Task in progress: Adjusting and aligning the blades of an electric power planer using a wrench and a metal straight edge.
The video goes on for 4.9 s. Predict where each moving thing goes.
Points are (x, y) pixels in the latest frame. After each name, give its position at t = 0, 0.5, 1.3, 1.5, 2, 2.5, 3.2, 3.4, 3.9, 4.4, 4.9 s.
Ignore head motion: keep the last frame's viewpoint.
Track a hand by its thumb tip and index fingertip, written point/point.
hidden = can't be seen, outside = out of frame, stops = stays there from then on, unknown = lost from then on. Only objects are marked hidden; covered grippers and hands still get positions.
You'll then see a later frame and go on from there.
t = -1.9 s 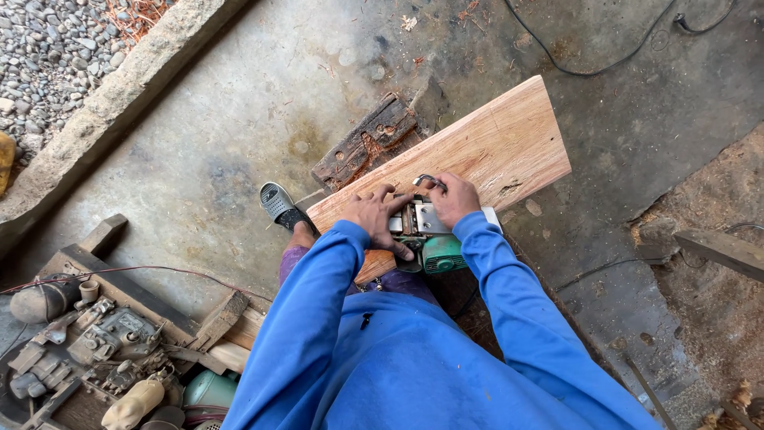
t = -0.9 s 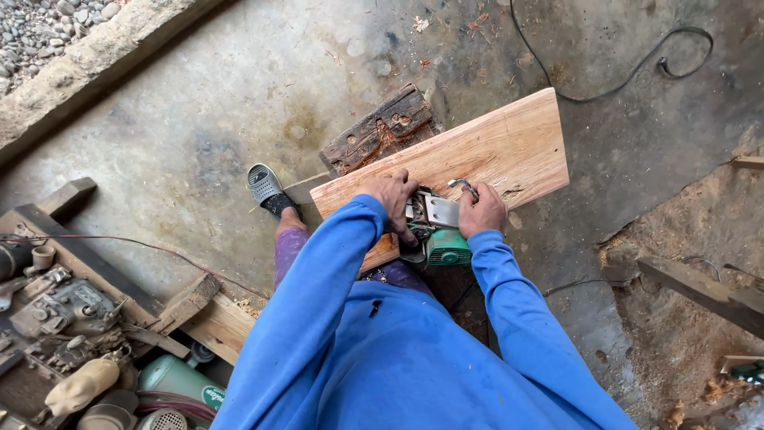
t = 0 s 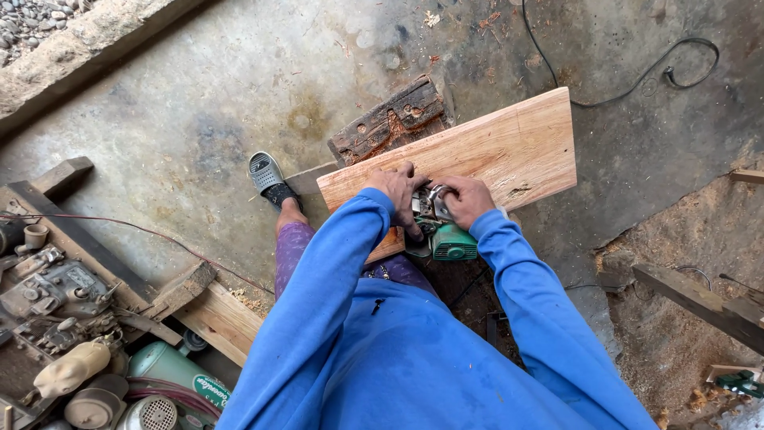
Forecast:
metal socket wrench: (441, 193) (435, 194) (438, 188) (439, 194) (429, 205) (460, 189) (454, 183) (442, 189) (432, 193) (440, 170) (461, 164)
right hand: (448, 190)/(436, 183) (438, 193)/(427, 184) (443, 190)/(435, 178) (445, 195)/(440, 186) (436, 213)/(425, 206) (462, 192)/(458, 181) (454, 187)/(455, 179) (444, 194)/(442, 187) (435, 198)/(430, 189) (442, 180)/(443, 172) (448, 169)/(450, 164)

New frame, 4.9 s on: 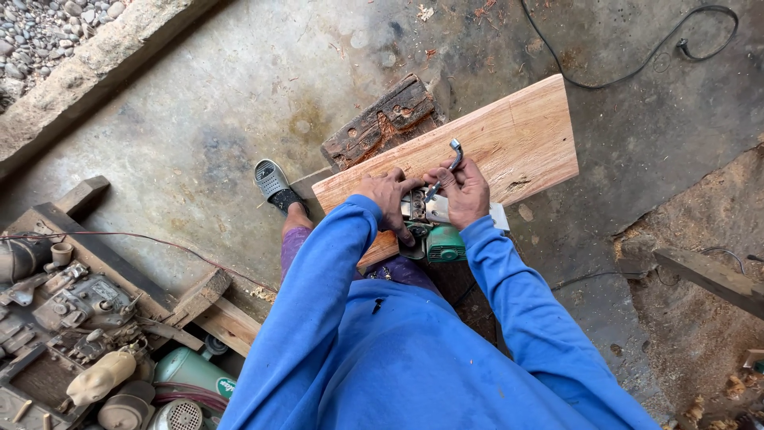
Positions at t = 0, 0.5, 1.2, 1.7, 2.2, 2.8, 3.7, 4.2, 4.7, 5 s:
metal socket wrench: (451, 165) (446, 166) (455, 167) (448, 188) (516, 203) (468, 261) stops
green electric planer: (438, 223) (438, 223) (437, 223) (435, 225) (442, 223) (444, 214) (453, 220) stops
metal try square with black handle: hidden hidden hidden hidden hidden (531, 293) (475, 186) (452, 173) stops
left hand: (406, 244)/(420, 181) (407, 245)/(422, 179) (405, 243)/(421, 180) (402, 243)/(419, 181) (403, 244)/(420, 181) (405, 236)/(423, 174) (418, 238)/(438, 178) (418, 228)/(442, 171) (440, 206)/(443, 179) (436, 209)/(440, 181)
right hand: (441, 170)/(442, 165) (435, 170)/(438, 164) (436, 174)/(441, 172) (430, 193)/(437, 190) (498, 203)/(502, 205) (498, 281)/(515, 282) (481, 198)/(482, 193) (458, 183)/(457, 173) stops

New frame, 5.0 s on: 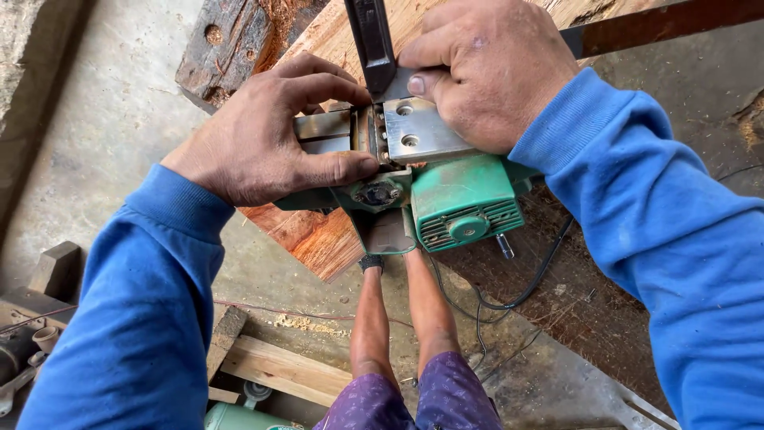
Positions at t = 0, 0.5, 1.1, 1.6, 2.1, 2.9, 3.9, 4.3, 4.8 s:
green electric planer: (434, 165) (434, 169) (429, 170) (428, 171) (430, 172) (419, 183) (425, 177) (427, 176) (431, 178)
metal try square with black handle: (389, 76) (385, 82) (404, 96) (385, 83) (381, 83) (375, 132) (377, 87) (386, 82) (384, 83)
left hand: (367, 173)/(362, 105) (363, 176)/(357, 107) (360, 226)/(356, 89) (354, 225)/(360, 89) (356, 217)/(355, 96) (355, 222)/(373, 96) (353, 221)/(361, 96) stops
right hand: (412, 91)/(405, 70) (410, 94)/(401, 74) (427, 104)/(424, 86) (405, 97)/(403, 78) (402, 80)/(417, 76) (409, 141)/(389, 119) (404, 93)/(397, 74) (409, 95)/(406, 78) (401, 89)/(417, 91)

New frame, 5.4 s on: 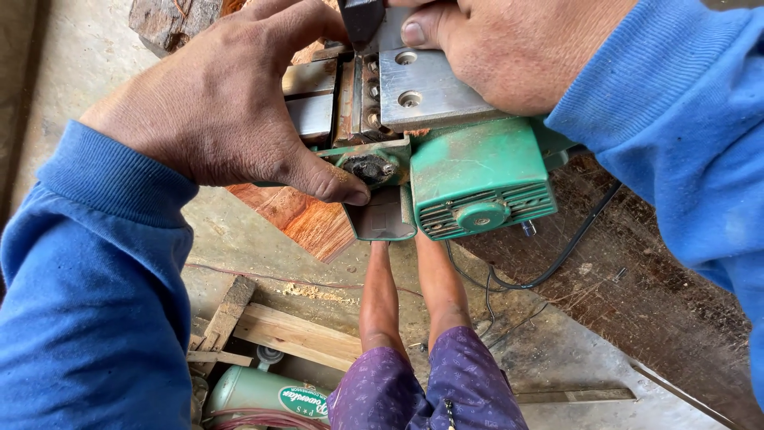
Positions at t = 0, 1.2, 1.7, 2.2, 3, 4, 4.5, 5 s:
green electric planer: (437, 137) (435, 140) (435, 142) (429, 142) (428, 145) (423, 157) (423, 158) (430, 147)
metal try square with black handle: (375, 24) hidden (379, 28) (372, 31) (375, 24) (348, 93) (351, 96) (392, 37)
left hand: (351, 195)/(346, 41) (348, 198)/(343, 42) (345, 195)/(351, 43) (339, 197)/(355, 38) (338, 196)/(338, 42) (340, 196)/(372, 40) (340, 200)/(369, 42) (342, 201)/(352, 50)

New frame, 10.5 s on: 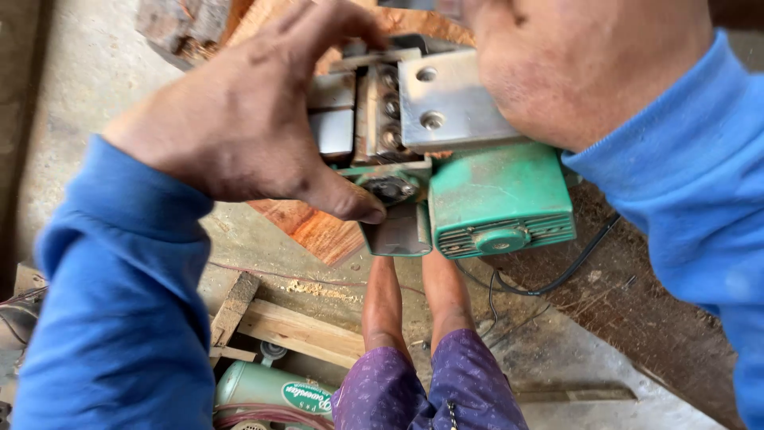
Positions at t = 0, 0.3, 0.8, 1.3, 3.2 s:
green electric planer: (458, 158) (462, 164) (435, 159) (429, 153) (455, 150)
metal try square with black handle: hidden outside outside outside (388, 36)
left hand: (363, 212)/(374, 40) (374, 213)/(361, 48) (374, 226)/(338, 69) (360, 227)/(338, 62) (366, 204)/(372, 37)

